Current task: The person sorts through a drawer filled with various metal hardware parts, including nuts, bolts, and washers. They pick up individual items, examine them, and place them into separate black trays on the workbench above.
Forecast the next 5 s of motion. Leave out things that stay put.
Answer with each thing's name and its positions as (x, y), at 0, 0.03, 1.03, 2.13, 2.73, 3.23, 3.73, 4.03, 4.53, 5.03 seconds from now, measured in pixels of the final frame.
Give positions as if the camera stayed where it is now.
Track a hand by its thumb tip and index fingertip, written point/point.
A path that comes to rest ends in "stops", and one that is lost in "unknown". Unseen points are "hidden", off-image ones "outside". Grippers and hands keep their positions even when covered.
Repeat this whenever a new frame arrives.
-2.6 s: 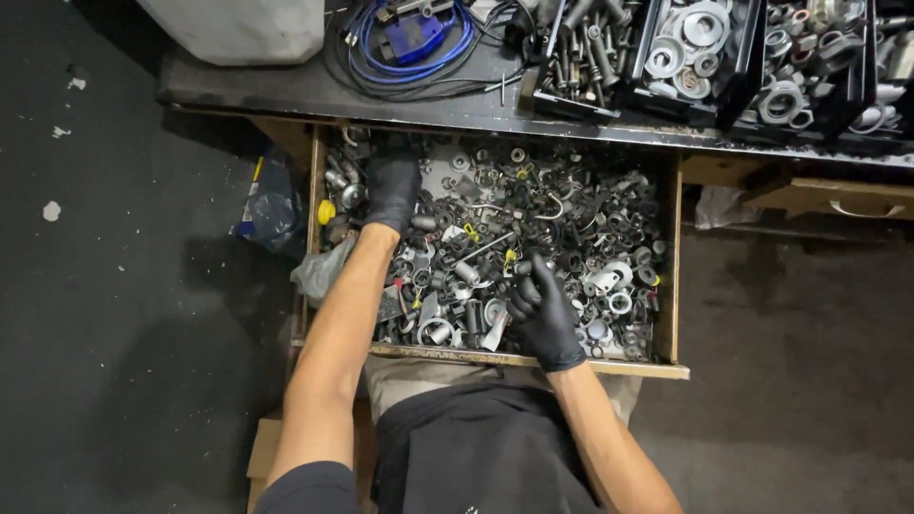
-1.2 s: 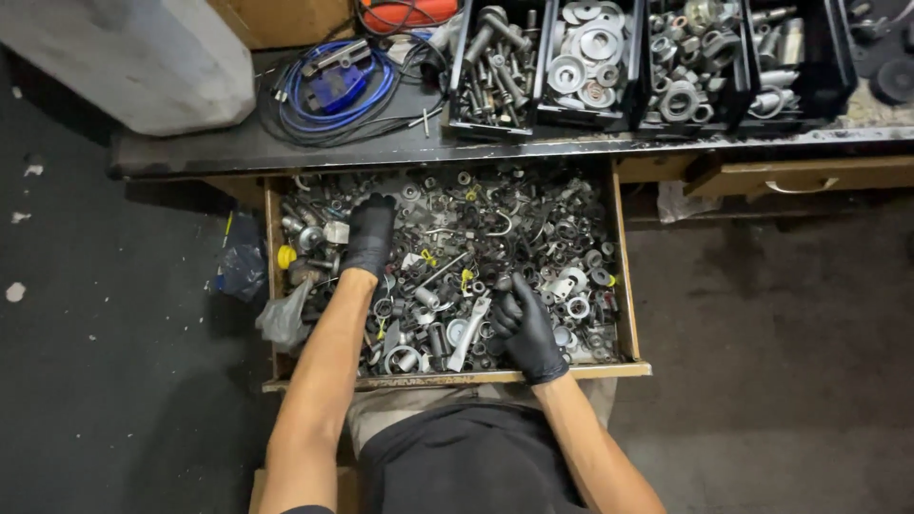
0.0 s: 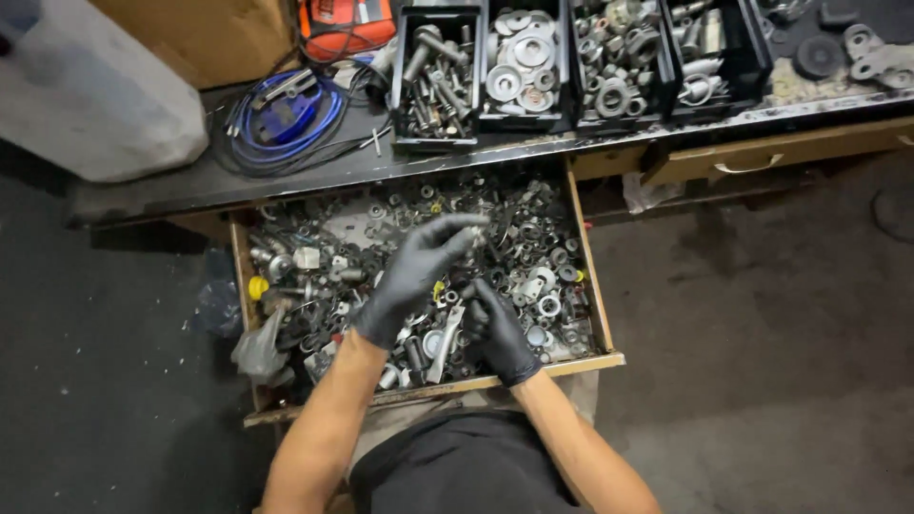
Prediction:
few small steel bolts: hidden hidden hidden (435, 318) hidden hidden (447, 305) (451, 324) (452, 316) (458, 302)
left hand: (478, 232)/(487, 214) (487, 222)/(496, 205) (490, 275)/(486, 269) (325, 239)/(327, 241) (582, 129)/(576, 108) (598, 121)/(585, 115) (348, 267)/(337, 270) (333, 216)/(322, 215) (367, 233)/(362, 235) (447, 152)/(443, 120)
right hand: (477, 283)/(462, 295) (476, 285)/(462, 299) (473, 282)/(459, 297) (447, 284)/(429, 295) (445, 290)/(453, 323) (446, 292)/(455, 316) (483, 271)/(437, 270) (473, 277)/(440, 284) (486, 272)/(442, 275) (514, 277)/(455, 259)

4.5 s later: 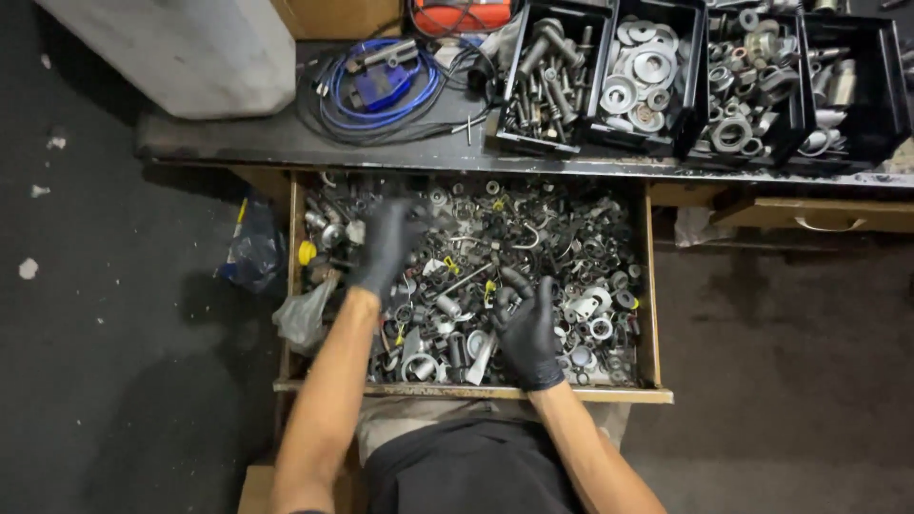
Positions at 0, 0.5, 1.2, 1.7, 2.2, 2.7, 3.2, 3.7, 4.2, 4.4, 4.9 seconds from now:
left hand: (435, 213)/(429, 214) (562, 149)/(570, 115) (371, 234)/(355, 229) (420, 266)/(386, 246) (431, 297)/(429, 283) (432, 273)/(408, 250) (468, 336)/(451, 301) (363, 257)/(359, 260) (404, 252)/(402, 256) (424, 273)/(424, 267) (335, 217)/(335, 220)
right hand: (552, 277)/(502, 270) (587, 288)/(524, 258) (505, 143)/(494, 117) (372, 223)/(378, 215) (409, 258)/(420, 253) (466, 275)/(470, 252) (387, 267)/(383, 264) (454, 262)/(467, 261) (437, 256)/(435, 230) (442, 255)/(421, 251) (452, 255)/(447, 298)

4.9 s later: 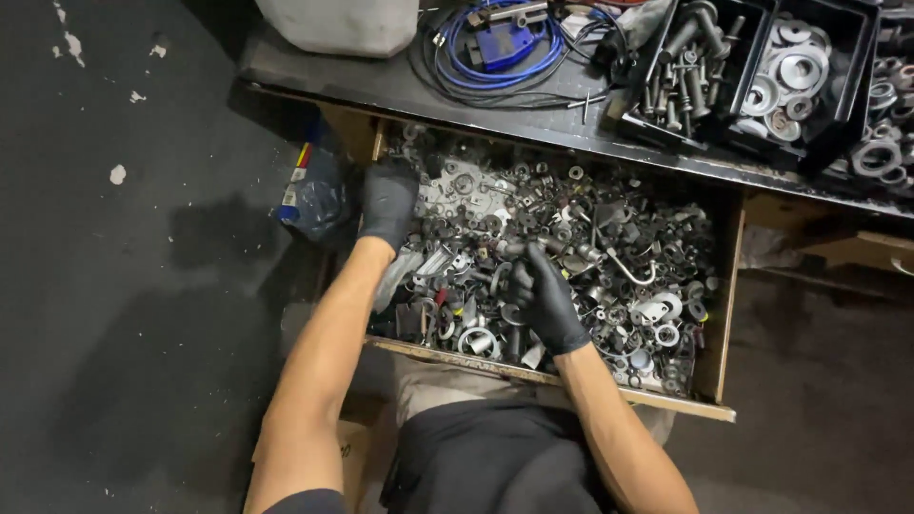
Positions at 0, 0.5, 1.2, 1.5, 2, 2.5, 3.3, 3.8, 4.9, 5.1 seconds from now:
handful of dark bolts: hidden (524, 266) (535, 281) (540, 287) hidden hidden (570, 285) (559, 278) hidden hidden
left hand: (405, 175)/(405, 177) (486, 209)/(486, 196) (485, 195)/(478, 191) (473, 168)/(472, 164) (530, 244)/(532, 238) (477, 178)/(475, 180) (511, 195)/(506, 190) (546, 269)/(550, 259) (443, 158)/(436, 155) (457, 215)/(420, 183)
right hand: (537, 232)/(524, 275) (561, 231)/(511, 229) (536, 249)/(506, 249) (548, 254)/(529, 240) (548, 230)/(520, 225) (582, 257)/(559, 263) (595, 259)/(562, 258) (604, 244)/(550, 236) (600, 271)/(578, 276) (591, 272)/(569, 277)

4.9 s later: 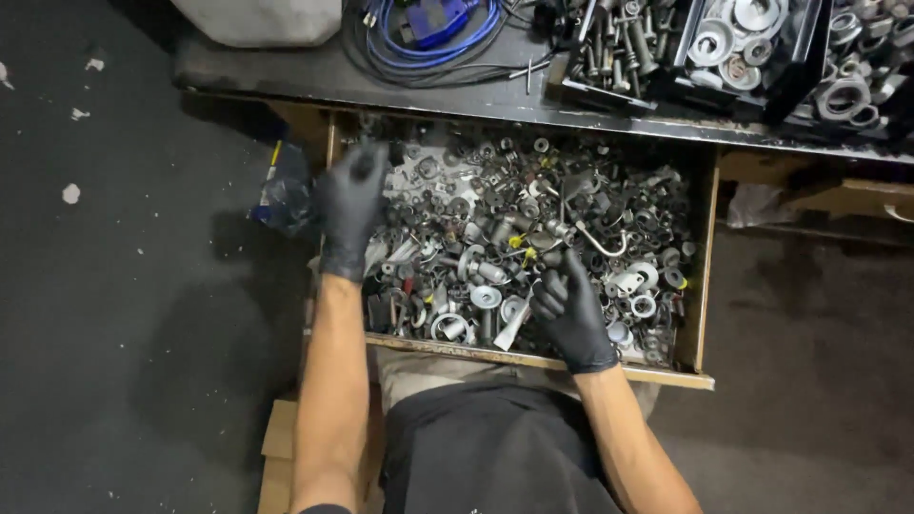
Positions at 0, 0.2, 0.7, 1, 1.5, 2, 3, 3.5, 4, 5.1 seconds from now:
handful of dark bolts: hidden hidden hidden hidden hidden (529, 267) hidden hidden (526, 297) hidden
left hand: (392, 147)/(387, 144) (422, 203)/(383, 173) (466, 213)/(452, 205) (474, 176)/(446, 144) (417, 190)/(414, 187) (432, 212)/(423, 212) (368, 155)/(372, 156) (433, 216)/(437, 203) (469, 288)/(488, 270) (438, 205)/(413, 205)
right hand: (567, 249)/(543, 256) (559, 250)/(536, 258) (557, 258)/(533, 268) (556, 259)/(531, 266) (558, 255)/(536, 265) (553, 234)/(519, 234) (543, 249)/(522, 264) (536, 250)/(513, 258) (554, 256)/(516, 255) (545, 268)/(525, 276)

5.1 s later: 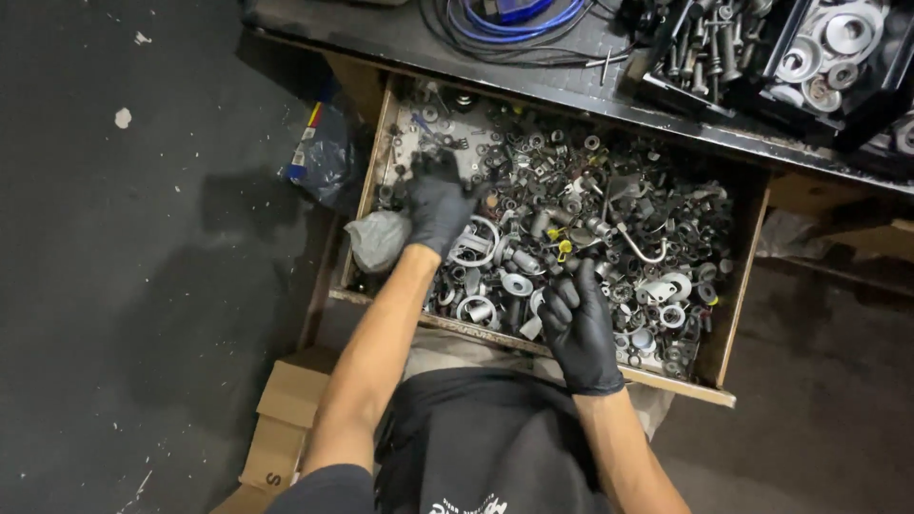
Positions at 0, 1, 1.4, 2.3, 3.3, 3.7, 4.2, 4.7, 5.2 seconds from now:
crumpled clear plastic bag: (377, 238) (377, 238) (377, 238) (377, 238) (377, 238) (390, 233) (430, 154) (506, 150) (534, 147)
yellow plastic cap: (421, 165) (421, 165) (421, 165) (421, 165) (421, 165) (421, 165) (517, 155) hidden hidden
handful of dark bolts: hidden hidden (549, 263) (563, 281) hidden hidden hidden hidden hidden
left hand: (483, 188)/(457, 185) (439, 181)/(439, 173) (550, 246)/(548, 236) (456, 176)/(461, 185) (506, 234)/(502, 200) (507, 201)/(455, 176) (507, 187)/(496, 156) (579, 184)/(560, 177) (418, 170)/(417, 167)
right hand: (591, 263)/(571, 268) (606, 263)/(586, 266) (575, 238)/(553, 228) (592, 236)/(572, 255) (565, 237)/(550, 266) (571, 242)/(561, 281) (594, 251)/(585, 288) (559, 255)/(556, 294) (573, 256)/(571, 293)

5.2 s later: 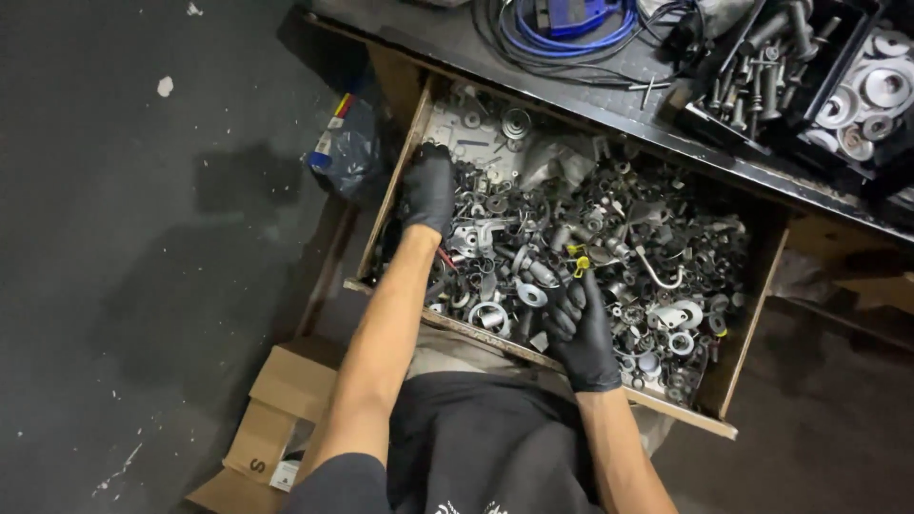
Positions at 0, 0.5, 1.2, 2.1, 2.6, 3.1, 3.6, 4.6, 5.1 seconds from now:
threaded steel stud: hidden (436, 175) (540, 277) (548, 285) (550, 279) (569, 276) (594, 275) (668, 293) (746, 312)
small steel hex nut: hidden hidden (561, 275) (560, 286) (549, 274) (537, 261) (542, 264) (677, 285) hidden
left hand: (438, 170)/(437, 167) (462, 175)/(456, 173) (555, 277)/(563, 258) (558, 293)/(568, 276) (541, 281)/(538, 272) (544, 267)/(548, 243) (550, 277)/(557, 251) (681, 292)/(686, 268) outside
right hand: (589, 270)/(583, 306) (588, 273)/(576, 300) (566, 280)/(550, 270) (566, 284)/(551, 283) (572, 282)/(561, 279) (598, 285)/(580, 280) (614, 280)/(591, 274) (687, 301)/(670, 306) (762, 327)/(749, 345)

